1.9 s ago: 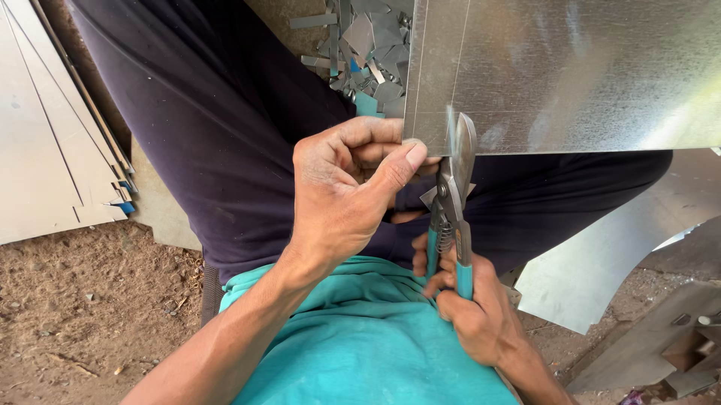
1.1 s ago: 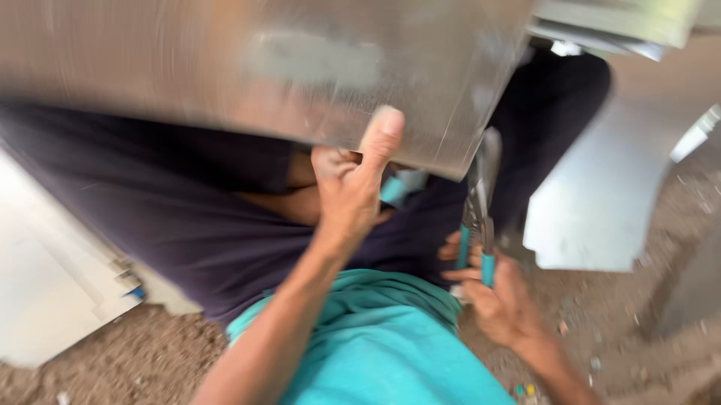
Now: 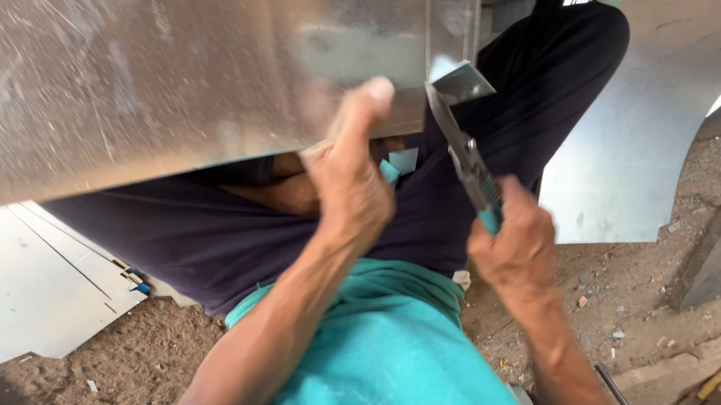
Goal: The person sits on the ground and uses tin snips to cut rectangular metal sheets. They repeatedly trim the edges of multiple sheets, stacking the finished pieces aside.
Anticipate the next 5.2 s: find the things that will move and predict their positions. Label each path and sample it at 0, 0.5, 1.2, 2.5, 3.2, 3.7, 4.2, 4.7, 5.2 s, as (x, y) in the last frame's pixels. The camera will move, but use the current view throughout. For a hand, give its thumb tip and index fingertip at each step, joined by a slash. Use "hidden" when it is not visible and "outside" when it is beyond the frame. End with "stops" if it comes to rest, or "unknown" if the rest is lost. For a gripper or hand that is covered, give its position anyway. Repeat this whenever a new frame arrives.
tin snips with teal handles: (467, 160) (445, 173) (329, 160) (461, 156) (462, 142) (457, 162) (440, 160) (349, 116) (359, 104)
rectangular metal sheet: (225, 79) (140, 90) outside outside outside outside outside outside outside
left hand: (385, 78)/(395, 77) outside (208, 138)/(218, 122) (470, 72)/(461, 56) (465, 49)/(449, 53) (400, 109)/(402, 96) outside (230, 85)/(236, 66) (221, 59)/(232, 57)
right hand: (476, 208)/(475, 204) (455, 232)/(450, 231) (354, 271)/(325, 211) (423, 245)/(407, 189) (444, 207)/(436, 206) (455, 223)/(448, 218) (430, 238)/(417, 230) (365, 227)/(335, 169) (376, 203)/(359, 194)

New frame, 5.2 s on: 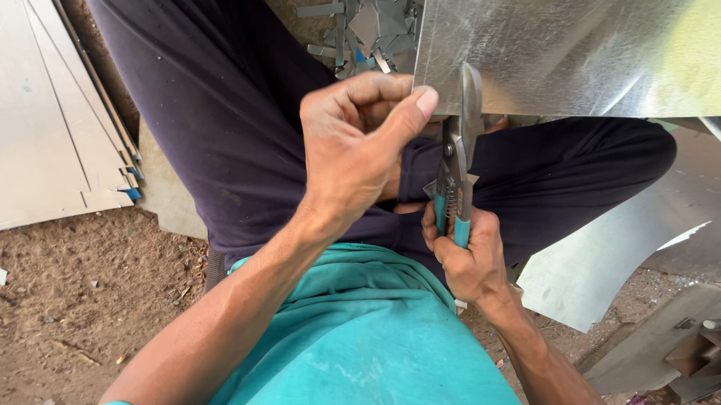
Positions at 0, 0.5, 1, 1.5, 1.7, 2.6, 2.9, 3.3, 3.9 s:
tin snips with teal handles: (457, 158) (479, 205) (492, 195) (488, 193) (488, 198) (457, 184) (452, 155) (462, 146) (516, 193)
rectangular metal sheet: (569, 54) (411, 32) (406, 44) (426, 57) (431, 45) (600, 39) (570, 34) (567, 31) outside
left hand: (420, 94)/(418, 93) (420, 83)/(400, 134) (509, 140)/(502, 121) (533, 140)/(525, 120) (558, 111)/(535, 94) (410, 83)/(415, 83) (415, 86)/(421, 81) (428, 63)/(425, 78) (497, 70)/(476, 85)
right hand: (442, 241)/(426, 229) (475, 278)/(454, 237) (453, 270)/(444, 218) (455, 248)/(445, 237) (481, 244)/(480, 235) (446, 267)/(423, 223) (429, 252)/(408, 197) (436, 229)/(424, 220) (480, 257)/(464, 218)

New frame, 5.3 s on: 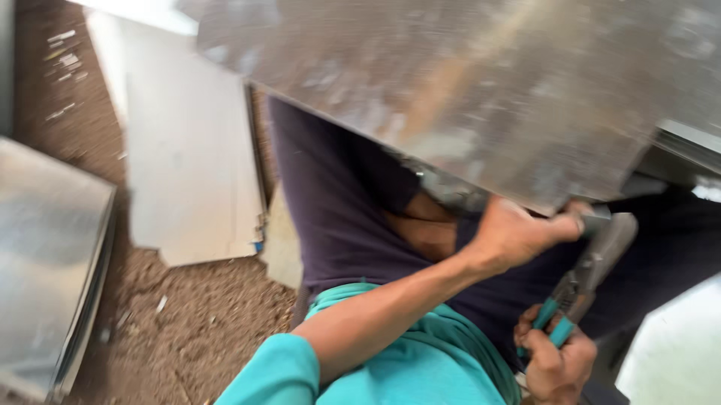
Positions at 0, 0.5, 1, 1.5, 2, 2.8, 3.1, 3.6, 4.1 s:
tin snips with teal handles: (579, 283) (550, 241) (526, 219) (447, 211) (374, 204) (332, 205) (385, 217) stops
rectangular metal sheet: (462, 73) outside (29, 50) hidden hidden hidden hidden hidden hidden
bundle of metal sheets: (47, 264) (47, 264) (47, 264) (47, 264) outside (2, 368) (83, 322) (107, 333) (252, 207)
left hand: (557, 211)/(557, 198) (278, 120)/(300, 120) (431, 239)/(450, 246) (326, 229)/(343, 232) (38, 238)/(74, 229) (98, 313)/(113, 307) (216, 290)/(230, 284) (165, 404)/(180, 388) (220, 328)/(213, 327)
right hand: (525, 324)/(520, 309) (511, 306)/(508, 289) (487, 284)/(478, 269) (460, 263)/(455, 260) (359, 260)/(357, 233) (275, 269)/(269, 258) (219, 282)/(223, 257) (211, 318)/(217, 293) (481, 331)/(473, 304)

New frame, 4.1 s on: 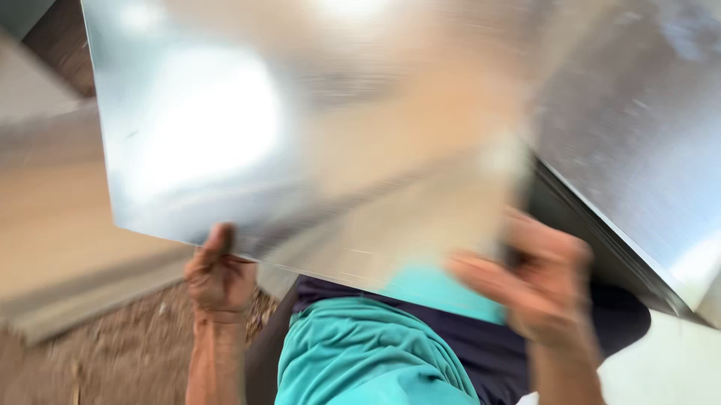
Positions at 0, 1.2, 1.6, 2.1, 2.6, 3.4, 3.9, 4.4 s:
bundle of metal sheets: (315, 135) (514, 74) (514, 74) (514, 74) (514, 74) hidden hidden hidden
bundle of metal sheets: (73, 225) (73, 225) (94, 204) (116, 218) (267, 208) (691, 195) (695, 182) (539, 124)
left hand: (218, 235)/(213, 231) (486, 201)/(485, 191) (180, 274)/(187, 272) (121, 318)/(154, 321) (225, 293)/(224, 290) (561, 255)/(551, 244) (592, 182)/(578, 174) (234, 130)/(249, 131)
right hand: (474, 266)/(473, 247) (594, 217)/(593, 207) (247, 217)/(273, 184) (244, 240)/(256, 239) (383, 291)/(394, 274) outside (703, 295)/(688, 292) (495, 272)/(497, 262)

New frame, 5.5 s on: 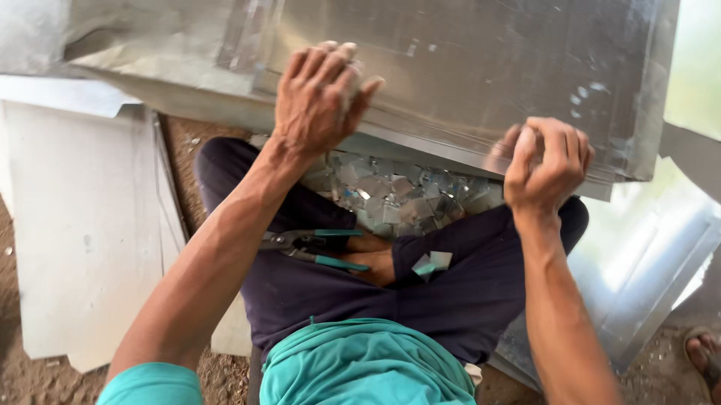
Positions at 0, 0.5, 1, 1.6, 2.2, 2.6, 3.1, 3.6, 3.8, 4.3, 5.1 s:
tin snips with teal handles: (299, 244) (299, 244) (292, 260) (301, 281) (436, 258) (525, 283) (424, 274) (406, 246) (408, 249) (409, 252) (450, 277)
bundle of metal sheets: (462, 73) (495, 126) (495, 126) (495, 126) (495, 126) (495, 126) (495, 126) hidden hidden hidden hidden
rectangular metal sheet with scribed lines: hidden hidden hidden hidden (505, 118) (526, 136) (472, 131) (427, 128) (427, 129) (434, 127) (352, 163)
left hand: (369, 88)/(346, 72) (368, 211)/(371, 186) (324, 286)/(344, 252) (337, 304)/(351, 272) (387, 124)/(396, 89) (350, 183)/(331, 171) (360, 200)/(363, 189) (349, 192)/(354, 189) (349, 194)/(356, 191) (351, 117)/(349, 158) (444, 219)/(441, 209)
right hand: (522, 138)/(521, 130) (438, 256)/(442, 232) (376, 214)/(365, 190) (364, 209)/(351, 194) (434, 334)/(417, 320) (463, 323)/(458, 313) (422, 343)/(403, 308) (397, 309)/(378, 275) (403, 305)/(388, 287) (408, 308)/(404, 308) (440, 320)/(427, 282)

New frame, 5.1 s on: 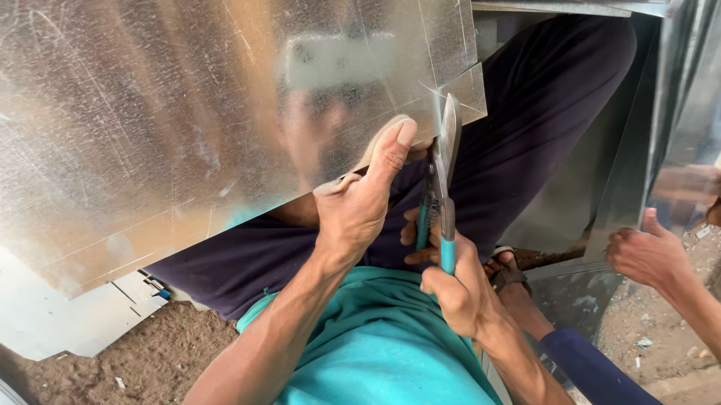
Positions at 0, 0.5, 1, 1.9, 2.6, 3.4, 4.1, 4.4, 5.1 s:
tin snips with teal handles: (440, 189) (435, 174) (483, 187) (335, 195) (363, 179) (435, 169) (461, 162) (442, 174) (334, 185)
rectangular metal sheet with scribed lines: (225, 113) (215, 119) (177, 115) (256, 47) (238, 73) (234, 95) (205, 88) (213, 78) (253, 26)
left hand: (400, 143)/(394, 123) (397, 138)/(392, 120) (413, 143)/(403, 141) (220, 181)/(228, 173) (181, 143)/(201, 172) (404, 112)/(400, 94) (422, 85)/(425, 77) (234, 157)/(226, 122) (177, 168)/(194, 153)
right hand: (428, 278)/(407, 222) (424, 250)/(413, 240) (454, 253)/(448, 247) (362, 296)/(334, 239) (386, 256)/(375, 254) (418, 259)/(401, 210) (466, 221)/(465, 211) (453, 239)/(449, 234) (365, 281)/(338, 237)

